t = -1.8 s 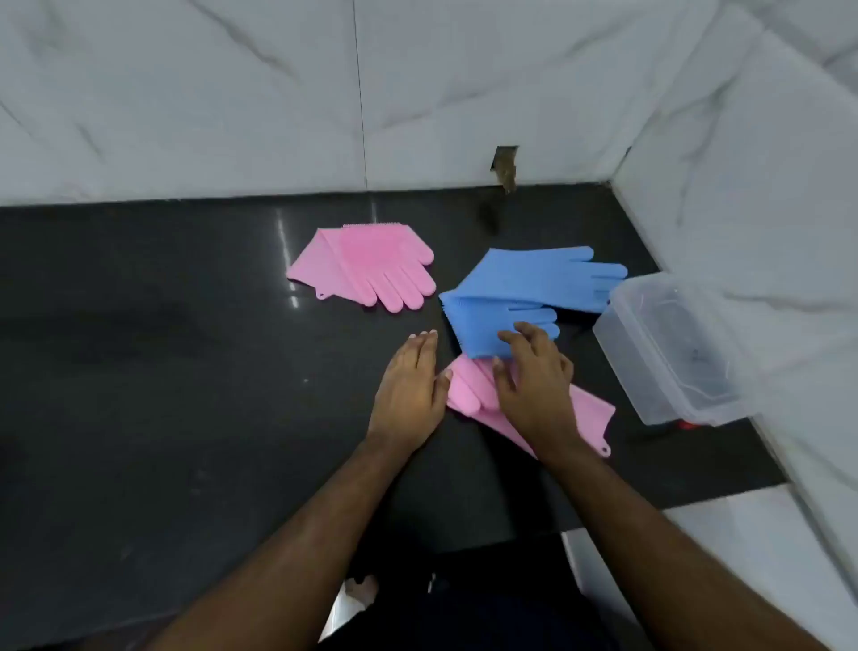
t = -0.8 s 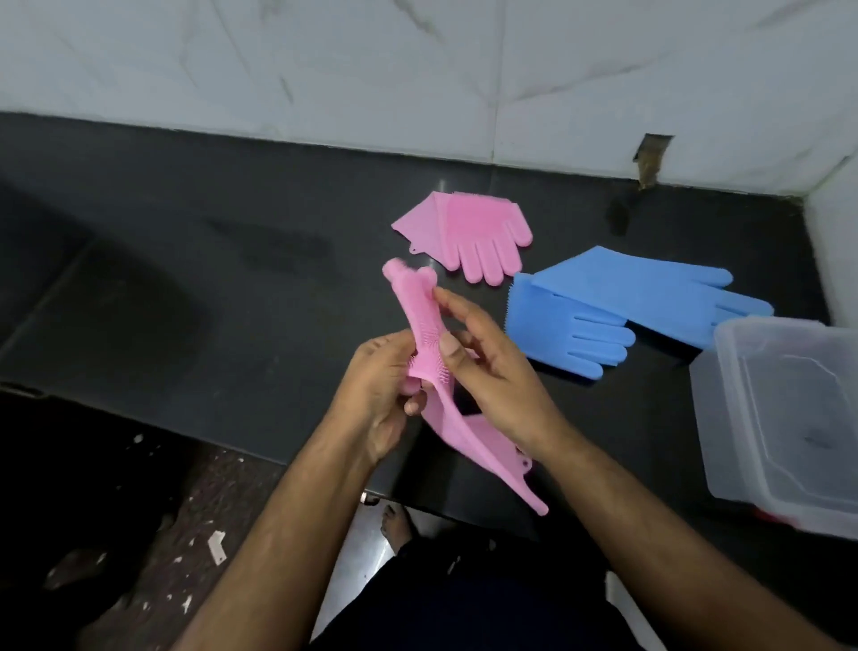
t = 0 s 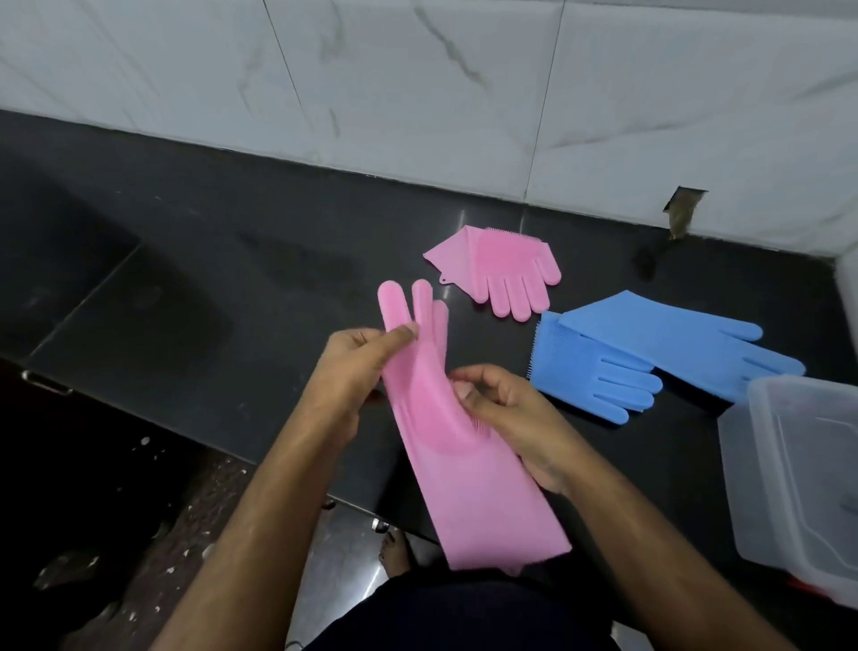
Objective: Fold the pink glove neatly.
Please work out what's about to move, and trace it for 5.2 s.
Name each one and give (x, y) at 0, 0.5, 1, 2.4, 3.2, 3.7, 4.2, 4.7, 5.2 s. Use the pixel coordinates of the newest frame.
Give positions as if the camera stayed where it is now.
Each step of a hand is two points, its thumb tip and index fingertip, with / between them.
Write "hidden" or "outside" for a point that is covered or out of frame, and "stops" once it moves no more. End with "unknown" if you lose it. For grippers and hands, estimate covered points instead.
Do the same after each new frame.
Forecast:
pink rubber glove: (453, 440) (445, 404) (467, 433) (451, 452) (451, 452) (451, 452) hidden hidden hidden
pink rubber glove: (496, 266) (496, 266) (496, 266) (489, 246) (578, 283) (509, 444) (463, 417) (461, 427) (454, 430)
left hand: (414, 322)/(405, 353) (430, 384)/(400, 361) (440, 378)/(451, 353) (504, 286)/(489, 234) (625, 200)/(598, 191) (498, 355)/(500, 364) (420, 304)/(448, 327) (429, 373)/(417, 368) (415, 382)/(421, 376)
right hand: (455, 387)/(448, 373) (471, 394)/(476, 366) (505, 428)/(510, 399) (542, 234)/(537, 242) (689, 204)/(616, 188) (525, 373)/(528, 354) (481, 348)/(482, 329) (481, 381)/(498, 353) (496, 378)/(494, 355)

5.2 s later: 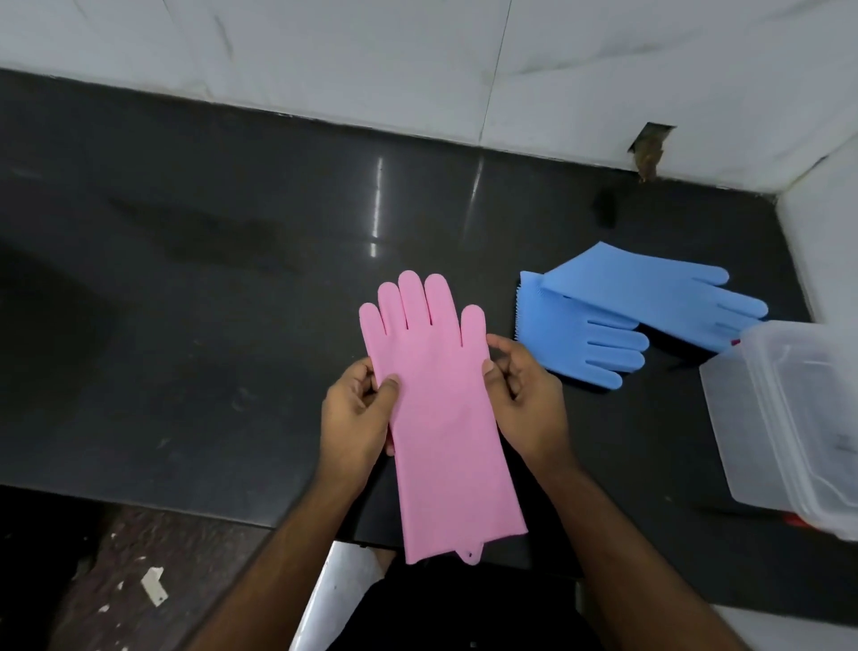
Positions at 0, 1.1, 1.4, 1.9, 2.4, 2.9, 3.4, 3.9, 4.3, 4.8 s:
pink rubber glove: (442, 423) (441, 464) (441, 470) (448, 465) (450, 465) (448, 463) (448, 467) (451, 474) (453, 484) (448, 488)
left hand: (392, 377)/(399, 369) (410, 461)/(382, 422) (403, 462)/(384, 427) (415, 459)/(390, 422) (423, 465)/(396, 424) (427, 469)/(398, 423) (432, 474)/(410, 437) (432, 476)/(412, 448) (439, 520)/(428, 490) (421, 555)/(429, 539)
right hand: (488, 361)/(486, 336) (500, 500)/(490, 471) (508, 521)/(497, 502) (519, 503)/(503, 497) (521, 506)/(503, 506) (521, 510)/(510, 492) (529, 521)/(503, 512) (522, 518)/(505, 532) (498, 558)/(493, 533) (497, 558)/(495, 548)

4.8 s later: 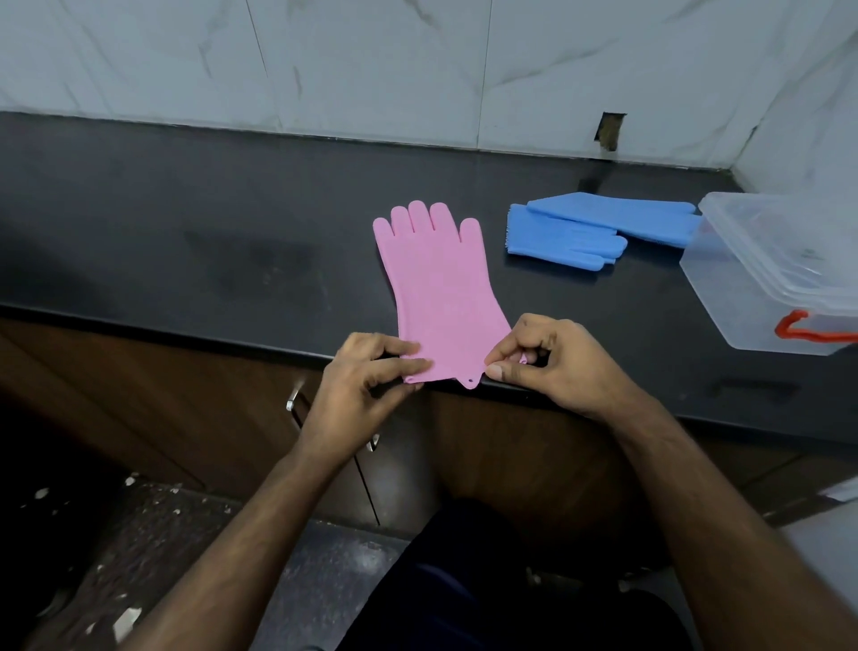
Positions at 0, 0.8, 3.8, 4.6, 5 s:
pink rubber glove: (441, 295) (436, 283) (523, 346) (496, 332) (491, 321)
left hand: (418, 382)/(425, 360) (431, 323)/(434, 325) (451, 358)/(467, 346) (447, 313)/(440, 336) (438, 307)/(434, 348)
right hand: (490, 373)/(488, 361) (491, 363)/(492, 351) (567, 349)/(566, 326) (543, 305)/(528, 316) (541, 294)/(538, 321)

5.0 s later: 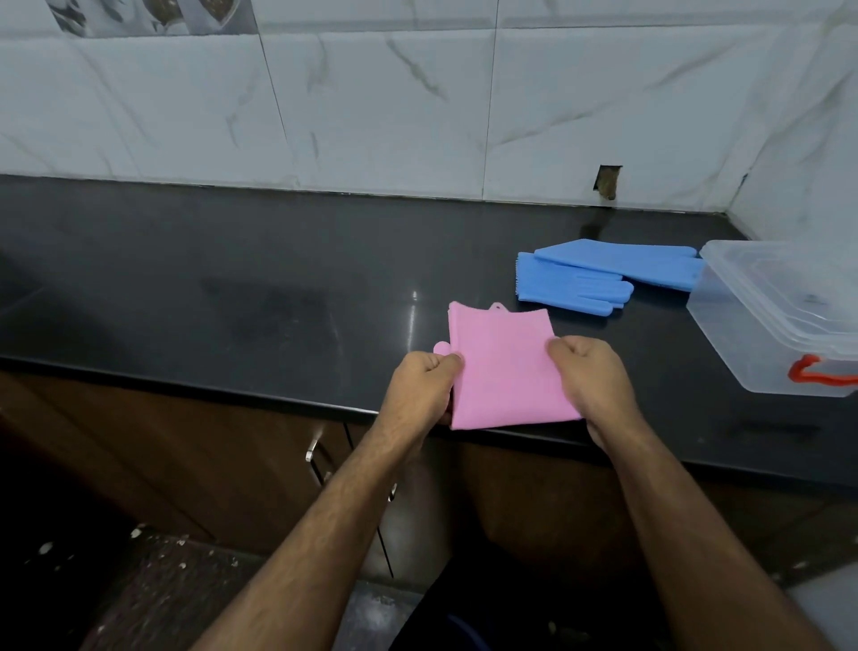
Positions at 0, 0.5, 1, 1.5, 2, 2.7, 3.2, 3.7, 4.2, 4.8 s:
pink rubber glove: (507, 369) (506, 372) (504, 373) (509, 387) (507, 389) (506, 393) (504, 391) (485, 389) (485, 390) (492, 391)
left hand: (455, 357)/(452, 397) (455, 352)/(445, 395) (459, 343)/(436, 387) (469, 371)/(437, 407) (466, 373)/(436, 410) (464, 381)/(442, 419) (463, 380)/(443, 412) (460, 379)/(439, 407) (463, 366)/(431, 378) (454, 361)/(456, 335)
right hand: (555, 341)/(553, 367) (563, 355)/(575, 338) (546, 373)/(555, 359) (552, 360)/(549, 357) (546, 363)/(554, 344) (551, 373)/(547, 356) (561, 377)/(541, 371) (476, 377)/(485, 337) (484, 382)/(490, 336) (500, 393)/(498, 359)

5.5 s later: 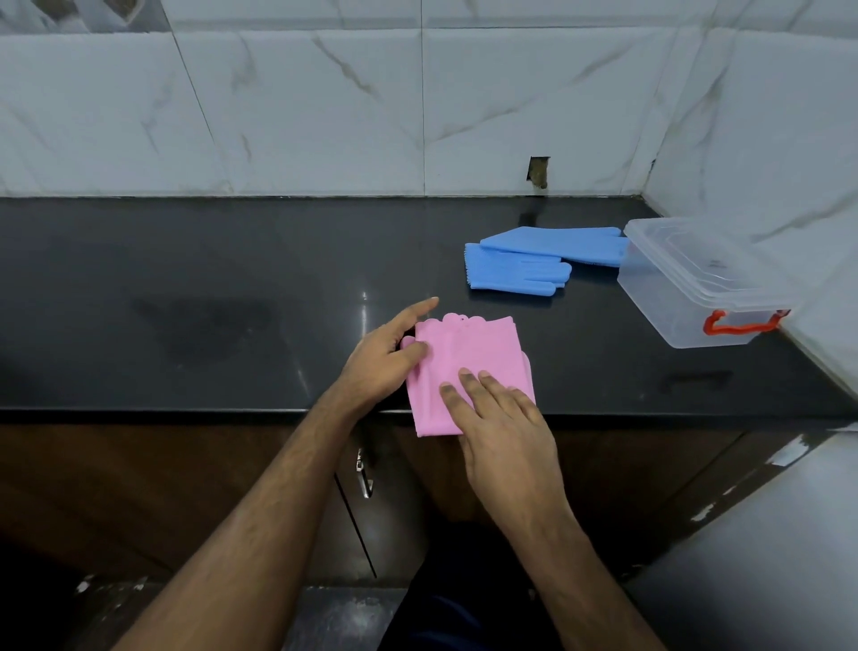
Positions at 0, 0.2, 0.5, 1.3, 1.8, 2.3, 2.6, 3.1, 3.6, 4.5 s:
pink rubber glove: (466, 365) (467, 362) (467, 356) (473, 356) (484, 388) (537, 368) (543, 321) (525, 345) (449, 331) (413, 336)
left hand: (422, 348)/(437, 300) (427, 331)/(413, 305) (373, 339)/(391, 365) (443, 283)/(492, 312) (406, 331)/(503, 374) (537, 344)/(550, 359) (502, 289)/(505, 286) (498, 320)/(486, 315) (427, 304)/(414, 304) (375, 307)/(344, 288)
right hand: (460, 424)/(445, 376) (476, 422)/(456, 387) (483, 388)/(467, 362) (490, 437)/(470, 399) (560, 389)/(522, 376) (607, 320)/(539, 316) (669, 339)/(648, 238) (677, 280)/(619, 275) (490, 332)/(489, 306) (481, 330)/(489, 307)

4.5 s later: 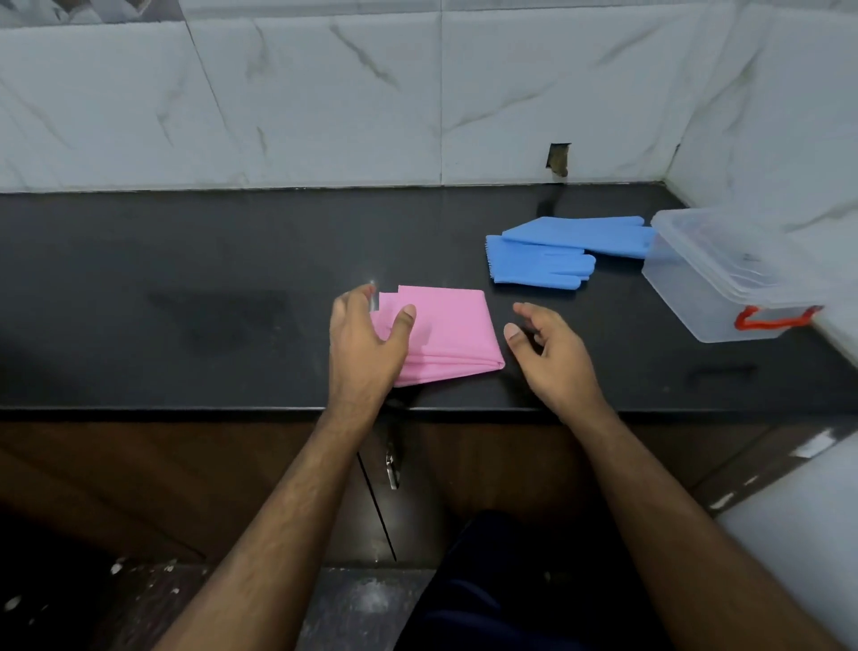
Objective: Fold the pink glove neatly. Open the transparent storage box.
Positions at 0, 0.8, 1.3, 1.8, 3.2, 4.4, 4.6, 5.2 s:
transparent storage box with red handles: (731, 286) (731, 286) (731, 286) (703, 291) (601, 310) (579, 300) stops
transparent box lid: (743, 254) (743, 254) (743, 254) (762, 253) (635, 269) (622, 256) (631, 265) (780, 348)
left hand: (406, 306)/(373, 287) (648, 342)/(601, 313) (688, 273)/(635, 262) (636, 229)/(640, 233) (558, 284)/(526, 265) (581, 291)/(499, 269) (565, 313)/(502, 288) (686, 395)/(711, 352)
right hand: (510, 327)/(516, 304) (675, 375)/(721, 340) (674, 349)/(787, 309) (735, 319)/(802, 287) (683, 301)/(697, 286) (684, 290)/(687, 261) (701, 298)/(693, 269) (713, 376)/(711, 359)

